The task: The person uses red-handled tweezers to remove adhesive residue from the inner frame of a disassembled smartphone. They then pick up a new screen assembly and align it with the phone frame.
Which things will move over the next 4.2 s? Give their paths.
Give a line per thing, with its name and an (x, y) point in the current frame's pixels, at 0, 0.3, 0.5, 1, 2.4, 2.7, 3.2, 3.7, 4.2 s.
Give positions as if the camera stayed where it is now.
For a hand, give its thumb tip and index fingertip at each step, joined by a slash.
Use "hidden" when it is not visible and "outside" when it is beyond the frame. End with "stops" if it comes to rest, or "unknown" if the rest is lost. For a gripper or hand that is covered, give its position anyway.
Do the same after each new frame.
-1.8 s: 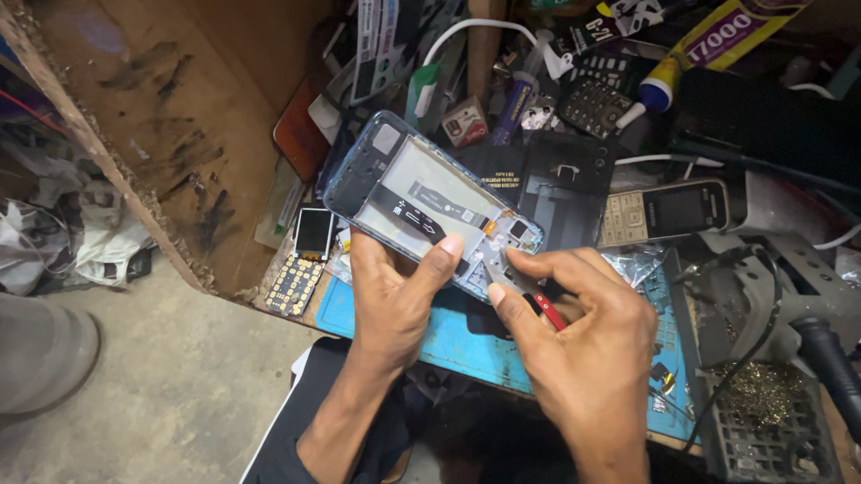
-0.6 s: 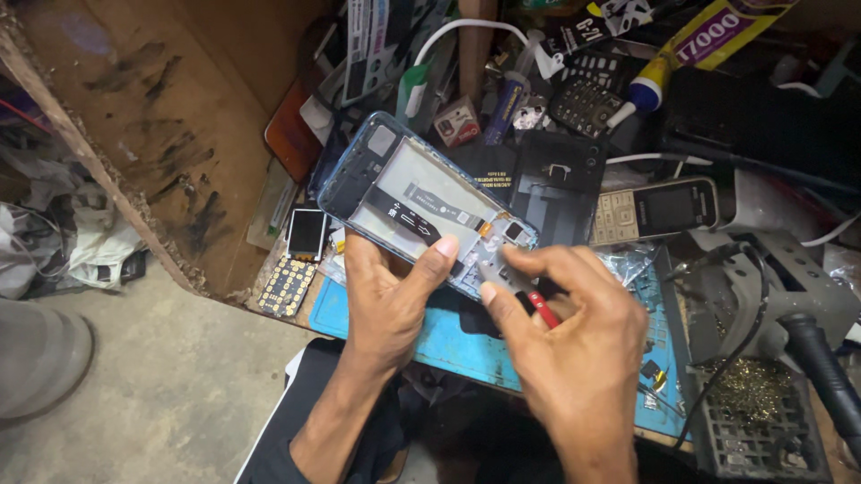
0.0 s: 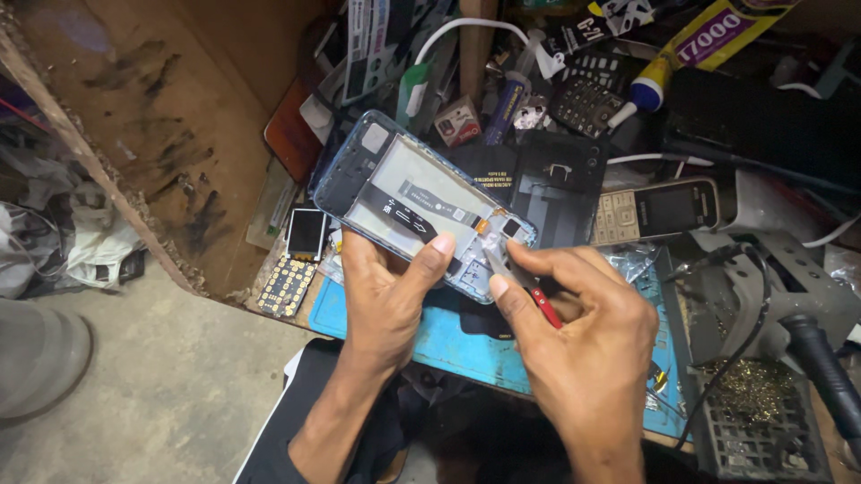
red-handled snips (tweezers): (543, 305) (540, 310) (539, 314) (537, 312) (553, 313) (541, 318) (541, 316) (557, 310) (568, 303)
left hand: (445, 240)/(409, 191) (449, 243)/(416, 193) (449, 243)/(413, 193) (449, 245)/(414, 194) (450, 244)/(414, 196) (446, 243)/(408, 194) (448, 247)/(413, 196) (453, 248)/(422, 198) (454, 238)/(444, 219)
right hand: (498, 283)/(515, 247) (497, 278)/(506, 246) (498, 278)/(507, 243) (500, 279)/(510, 255) (508, 279)/(519, 256) (499, 289)/(510, 261) (498, 287)/(509, 260) (513, 275)/(527, 255) (522, 272)/(535, 248)

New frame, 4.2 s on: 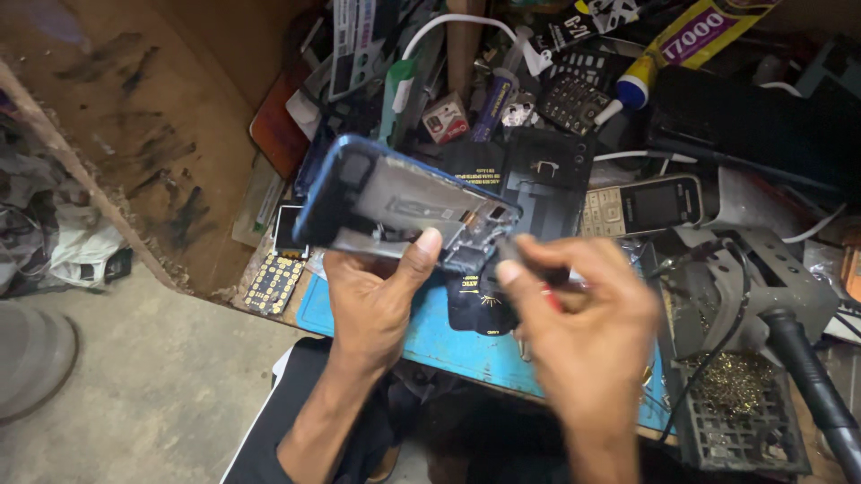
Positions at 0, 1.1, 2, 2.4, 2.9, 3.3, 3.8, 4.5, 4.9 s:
blue disassembled smartphone frame: (404, 207) (380, 202) (404, 218) (404, 220) (404, 219) (405, 222) stops
red-handled snips (tweezers): (550, 297) (534, 304) (527, 315) (526, 314) (526, 314) (532, 315) (533, 312) (537, 310) (538, 307)
left hand: (437, 233)/(427, 215) (388, 223)/(382, 191) (420, 240)/(416, 237) (421, 238)/(413, 229) (422, 239)/(414, 241) (423, 246)/(412, 229) (427, 247)/(419, 244) (421, 242)/(414, 216) (426, 247)/(420, 220)
right hand: (505, 267)/(518, 242) (487, 283)/(501, 250) (479, 277)/(491, 256) (479, 280)/(491, 256) (482, 280)/(493, 256) (486, 276)/(491, 252) (489, 271)/(500, 247) (495, 272)/(503, 249) (495, 275)/(506, 249)

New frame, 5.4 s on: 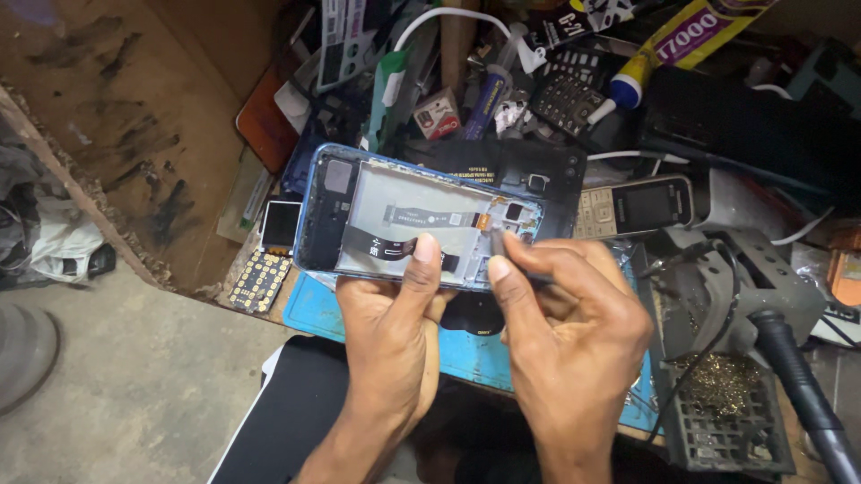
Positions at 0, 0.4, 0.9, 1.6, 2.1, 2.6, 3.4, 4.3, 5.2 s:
blue disassembled smartphone frame: (413, 221) (414, 219) (389, 211) (367, 208) (359, 202) (353, 205) (365, 206) (369, 217) (385, 232)
red-handled snips (tweezers): (533, 298) (534, 307) (515, 308) (516, 313) (540, 304) (520, 310) (508, 332) (470, 356) (464, 366)
left hand: (428, 244)/(427, 215) (425, 243)/(427, 218) (392, 233)/(390, 200) (374, 225)/(376, 196) (366, 222)/(358, 190) (363, 222)/(352, 182) (368, 215)/(391, 157) (376, 231)/(398, 173) (407, 244)/(414, 187)
right hand: (498, 266)/(510, 242) (492, 275)/(505, 246) (469, 284)/(478, 253) (464, 289)/(473, 259) (491, 278)/(509, 251) (477, 286)/(497, 267) (481, 272)/(505, 245) (461, 273)/(455, 261) (476, 270)/(469, 265)

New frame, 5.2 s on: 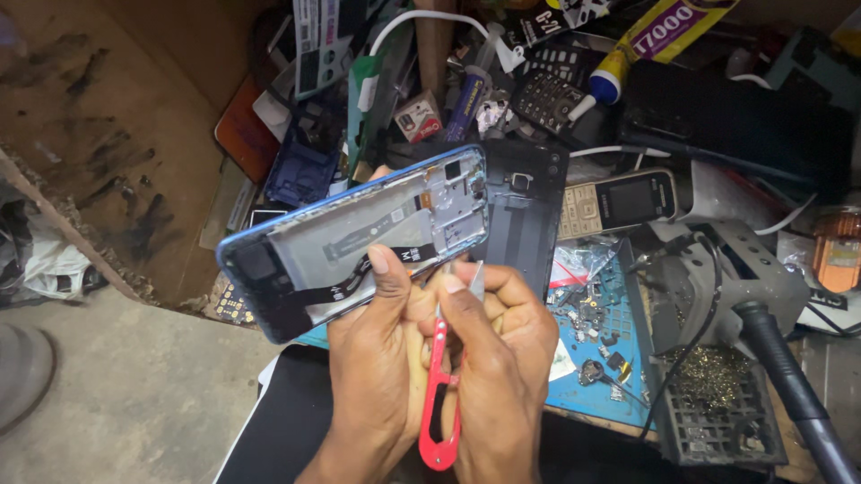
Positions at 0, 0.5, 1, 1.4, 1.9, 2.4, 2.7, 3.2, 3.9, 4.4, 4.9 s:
left hand: (380, 253)/(389, 195) (362, 253)/(371, 188) (377, 253)/(386, 195) (384, 265)/(421, 249) (376, 264)/(392, 220) (369, 255)/(382, 198) (380, 256)/(399, 211) (379, 264)/(395, 213) (388, 260)/(423, 246) (391, 267)/(433, 260) (381, 257)/(400, 226)
right hand: (454, 276)/(448, 271) (442, 282)/(437, 277) (448, 284)/(448, 278) (452, 286)/(452, 283) (457, 281)/(452, 282) (445, 287)/(442, 281) (454, 283)/(450, 280) (457, 285)/(453, 283) (464, 289)/(455, 288) stops

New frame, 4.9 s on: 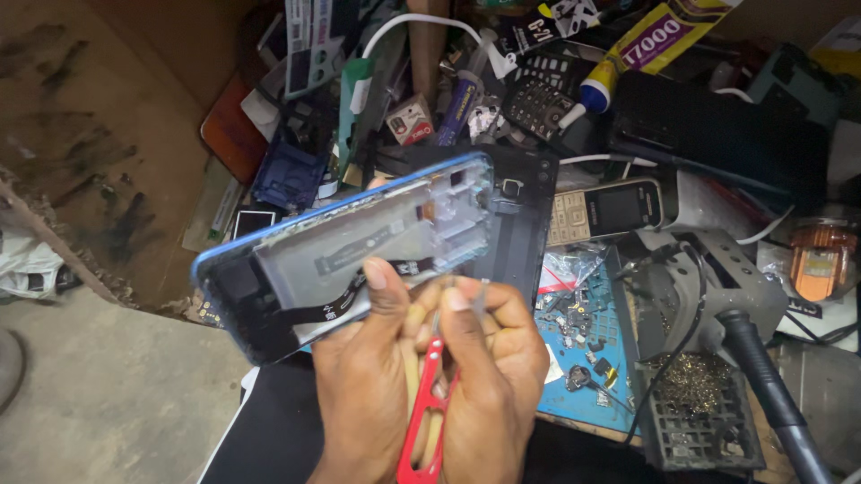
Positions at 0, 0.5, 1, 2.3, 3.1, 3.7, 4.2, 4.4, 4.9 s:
blue disassembled smartphone frame: (350, 257) (335, 246) (341, 250) (347, 249) (359, 263) (350, 259) (366, 266) (367, 267) (349, 246)
red-handled snips (tweezers): (432, 389) (443, 389) (448, 391) (461, 382) (463, 385) (466, 384) (449, 385) (447, 382) (442, 380)
left hand: (373, 263)/(393, 231) (358, 265)/(385, 218) (369, 267)/(403, 236) (375, 255)/(422, 247) (395, 279)/(422, 262) (382, 271)/(435, 279) (399, 276)/(434, 260) (397, 285)/(415, 254) (375, 266)/(405, 234)
right hand: (457, 297)/(447, 298) (462, 296)/(451, 293) (460, 297)/(452, 290) (487, 277)/(444, 286) (478, 283)/(443, 301) (474, 284)/(441, 305) (478, 286)/(448, 303) (481, 284)/(450, 304) (490, 284)/(458, 291)

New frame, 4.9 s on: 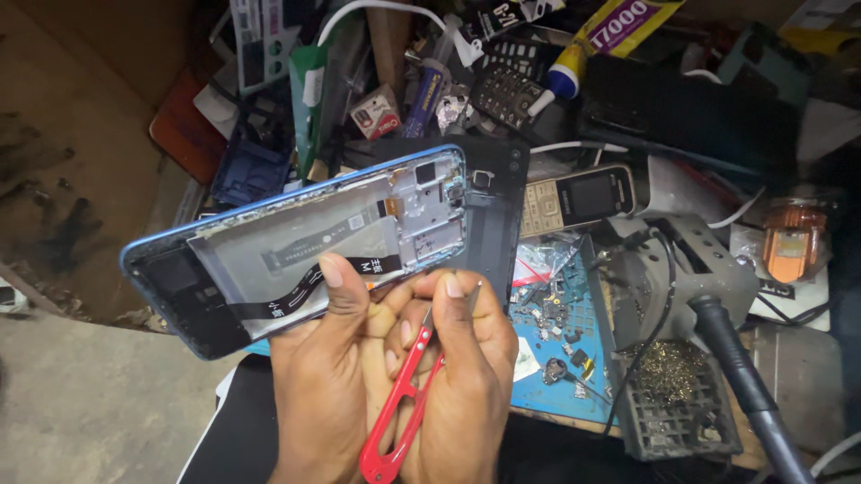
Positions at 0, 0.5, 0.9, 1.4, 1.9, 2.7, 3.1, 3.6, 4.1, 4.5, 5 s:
blue disassembled smartphone frame: (304, 250) (299, 249) (305, 253) (308, 254) (304, 252) (329, 272) (312, 262) (303, 245) (293, 243) (295, 252) (318, 277)
red-handled snips (tweezers): (410, 384) (418, 390) (416, 386) (433, 377) (428, 389) (423, 389) (416, 391) (457, 373) (444, 380) (437, 382) (426, 390)
left hand: (332, 270)/(366, 234) (327, 270)/(362, 242) (335, 272)/(376, 242) (334, 274)/(367, 226) (330, 268)/(386, 241) (370, 286)/(415, 292) (344, 281)/(390, 259) (327, 259)/(343, 206) (318, 263)/(340, 210) (322, 270)/(373, 233) (360, 295)/(417, 313)
right hand: (457, 282)/(425, 291) (440, 282)/(410, 301) (454, 279)/(421, 298) (484, 281)/(445, 293) (465, 282)/(425, 301) (475, 283)/(434, 304) (475, 287)/(429, 307) (499, 264)/(458, 275) (468, 283)/(423, 290) (469, 284)/(431, 293) (472, 290)/(437, 310)

